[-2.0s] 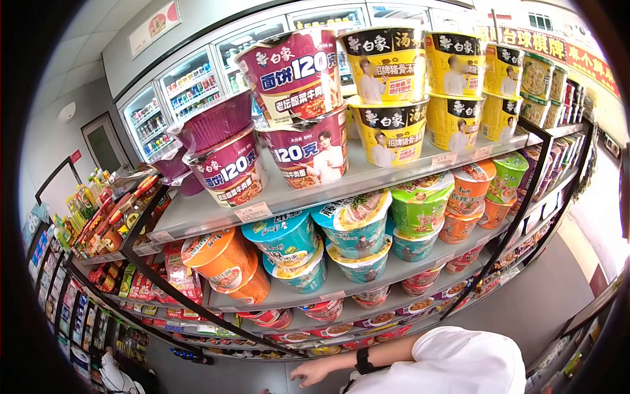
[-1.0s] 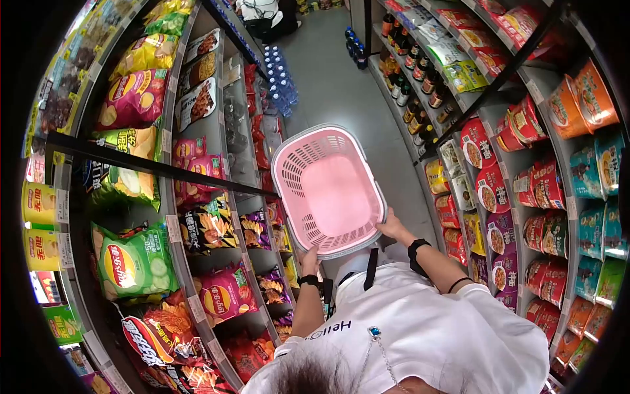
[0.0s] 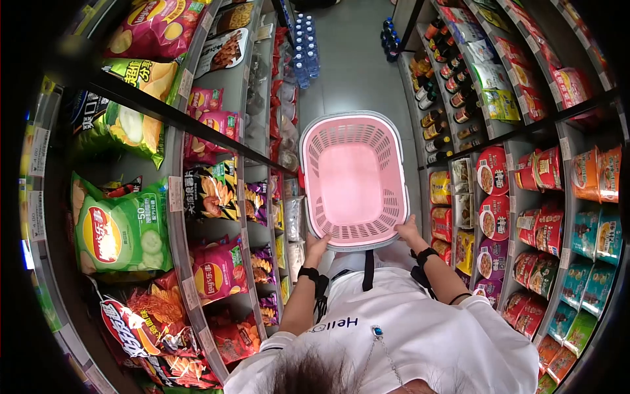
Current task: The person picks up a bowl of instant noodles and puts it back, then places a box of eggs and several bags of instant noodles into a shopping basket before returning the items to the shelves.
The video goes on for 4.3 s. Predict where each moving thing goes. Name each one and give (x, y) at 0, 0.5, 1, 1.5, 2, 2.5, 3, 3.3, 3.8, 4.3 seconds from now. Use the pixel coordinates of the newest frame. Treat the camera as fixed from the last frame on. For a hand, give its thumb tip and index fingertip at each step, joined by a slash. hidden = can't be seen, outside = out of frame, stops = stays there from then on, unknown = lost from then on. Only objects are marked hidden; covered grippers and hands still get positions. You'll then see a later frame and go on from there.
pink shopping basket: (354, 182) (371, 207) stops
red instant noodle bowl: hidden hidden hidden hidden hidden (285, 208) (304, 284) (367, 331) (482, 349) (556, 305)
left hand: (331, 235)/(322, 228) (298, 235)/(297, 236) (312, 185)/(310, 185) (324, 166)/(319, 164) (316, 169)/(308, 168) (297, 220)/(280, 220) (297, 289)/(281, 284) (358, 337)/(351, 320) (477, 348)/(479, 336) (576, 273)/(582, 262)
right hand: (395, 225)/(407, 217) (400, 266)/(402, 263) (380, 271)/(386, 267) (380, 262)/(386, 258) (380, 262)/(386, 257) (389, 282)/(394, 278) (410, 312)/(411, 306) (425, 328)/(429, 317) (484, 363)/(487, 342) (556, 327)/(574, 291)

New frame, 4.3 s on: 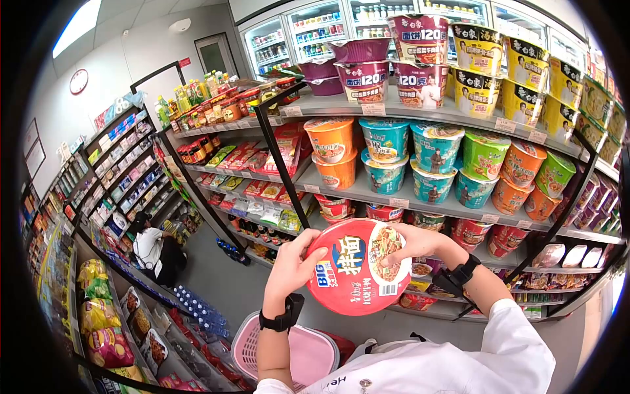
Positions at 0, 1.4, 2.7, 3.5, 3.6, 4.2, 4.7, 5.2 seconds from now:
red instant noodle bowl: (358, 266) (297, 52) (282, 75) (311, 50) (311, 51) (309, 50) (304, 51) (293, 56)
left hand: (323, 251)/(321, 241) (266, 48)/(276, 55) (253, 74)/(261, 76) (287, 38)/(293, 49) (286, 40)/(295, 54) (297, 64)/(300, 65) (290, 65)/(291, 65) (278, 68)/(280, 70)
right hand: (386, 261)/(371, 230) (365, 129)/(356, 121) (359, 144)/(348, 136) (364, 116)/(358, 99) (366, 116)/(359, 100) (366, 116)/(359, 104) (363, 118)/(356, 107) (345, 119)/(339, 107)

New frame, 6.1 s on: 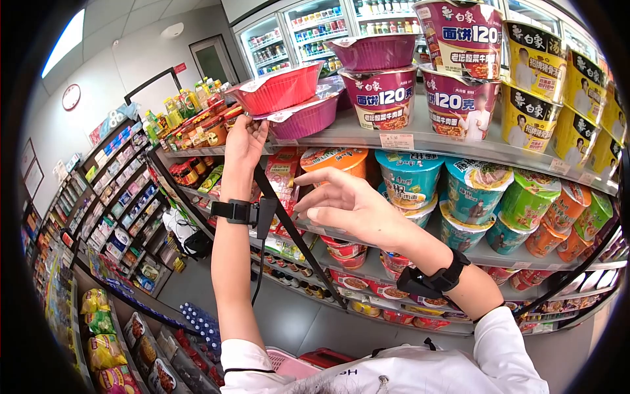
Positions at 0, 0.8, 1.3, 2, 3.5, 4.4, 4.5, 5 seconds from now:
red instant noodle bowl: (277, 90) (278, 90) (285, 88) (276, 91) (299, 57) (315, 51) (314, 50) (308, 53)
purple instant noodle bowl: (302, 117) (300, 117) (301, 119) (283, 126) (304, 84) (316, 76) stops
left hand: (246, 114)/(254, 113) (228, 99)/(239, 109) (258, 88)/(248, 86) (263, 119)/(240, 87) (305, 71)/(275, 49) (300, 67)/(289, 46) (298, 69)/(286, 45) (283, 77)/(278, 46)
right hand: (312, 214)/(301, 183) (328, 133)/(336, 109) (316, 111)/(328, 90) (285, 105)/(313, 68) (291, 71)/(296, 55) (360, 43)/(366, 32) stops

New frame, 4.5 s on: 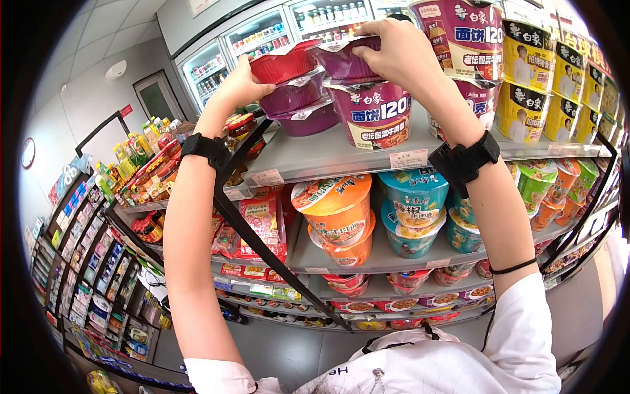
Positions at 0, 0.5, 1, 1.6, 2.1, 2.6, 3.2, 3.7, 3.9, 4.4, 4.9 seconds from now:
purple instant noodle bowl: (351, 58) (358, 57) (373, 54) hidden hidden hidden hidden hidden hidden hidden hidden
left hand: (269, 87)/(250, 60) (253, 99)/(242, 61) (334, 343)/(331, 316) outside outside outside outside outside outside (406, 354)/(403, 355) (388, 335)/(383, 333)
right hand: (359, 47)/(362, 33) (392, 46)/(385, 29) (402, 323)/(394, 316) outside outside outside outside (405, 387)/(406, 385) (429, 361)/(429, 359) (413, 323)/(418, 318) (405, 312)/(407, 312)

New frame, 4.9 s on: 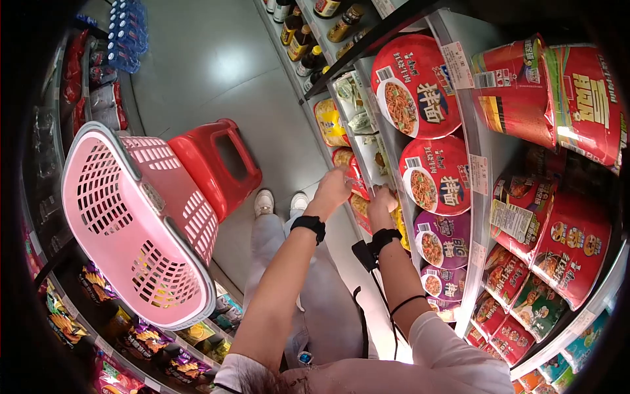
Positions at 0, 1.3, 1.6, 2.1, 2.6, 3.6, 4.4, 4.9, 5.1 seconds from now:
white box with few eggs: (374, 161) (376, 160) (369, 168) (333, 207) (118, 245) (158, 238) (161, 244) stops
white box with several eggs: (353, 103) (353, 103) (353, 103) (353, 103) (353, 103) (353, 103) (352, 106) (363, 132) (366, 143)
left hand: (348, 182)/(346, 168) (352, 162)/(361, 139) (341, 158)/(351, 137) (290, 215)/(292, 199) (109, 333)/(93, 308) (147, 272)/(146, 259) (316, 177)/(315, 159) (320, 174)/(317, 156) (322, 177)/(319, 160)
right hand: (388, 185)/(384, 185) (393, 184)/(382, 191) (383, 195)/(375, 207) (364, 231)/(362, 246) (69, 298)/(86, 275) (189, 254)/(185, 232) (370, 131)/(371, 137) (380, 161)/(375, 163) (383, 172)/(380, 175)

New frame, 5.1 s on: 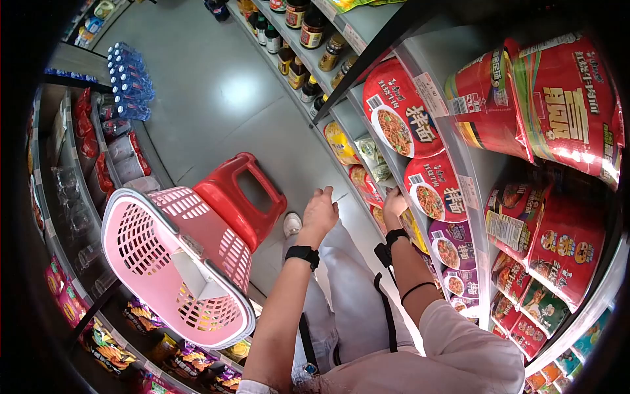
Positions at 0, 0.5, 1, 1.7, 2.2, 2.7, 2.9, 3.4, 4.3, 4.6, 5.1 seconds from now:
white box with several eggs: (374, 162) (368, 167) (367, 165) (285, 267) (128, 318) (146, 255) (143, 251) (151, 241) (168, 239) (168, 239) hidden
left hand: (335, 205)/(330, 190) (333, 198)/(326, 174) (345, 162)/(346, 147) (237, 276)/(235, 281) (132, 334)/(142, 336) (139, 269)/(145, 270) (141, 267)/(144, 271) (137, 247)/(138, 253) (221, 328)/(216, 310) (375, 275)/(375, 257) (412, 225)/(411, 211)
right hand: (395, 186)/(393, 189) (399, 189)/(397, 191) (395, 188)/(391, 187) (336, 243)/(343, 239) (143, 319)/(134, 290) (180, 282)/(168, 257) (180, 289)/(168, 260) (168, 265)/(168, 230) (340, 280)/(337, 270) (407, 266)/(417, 262) (431, 253)/(434, 253)

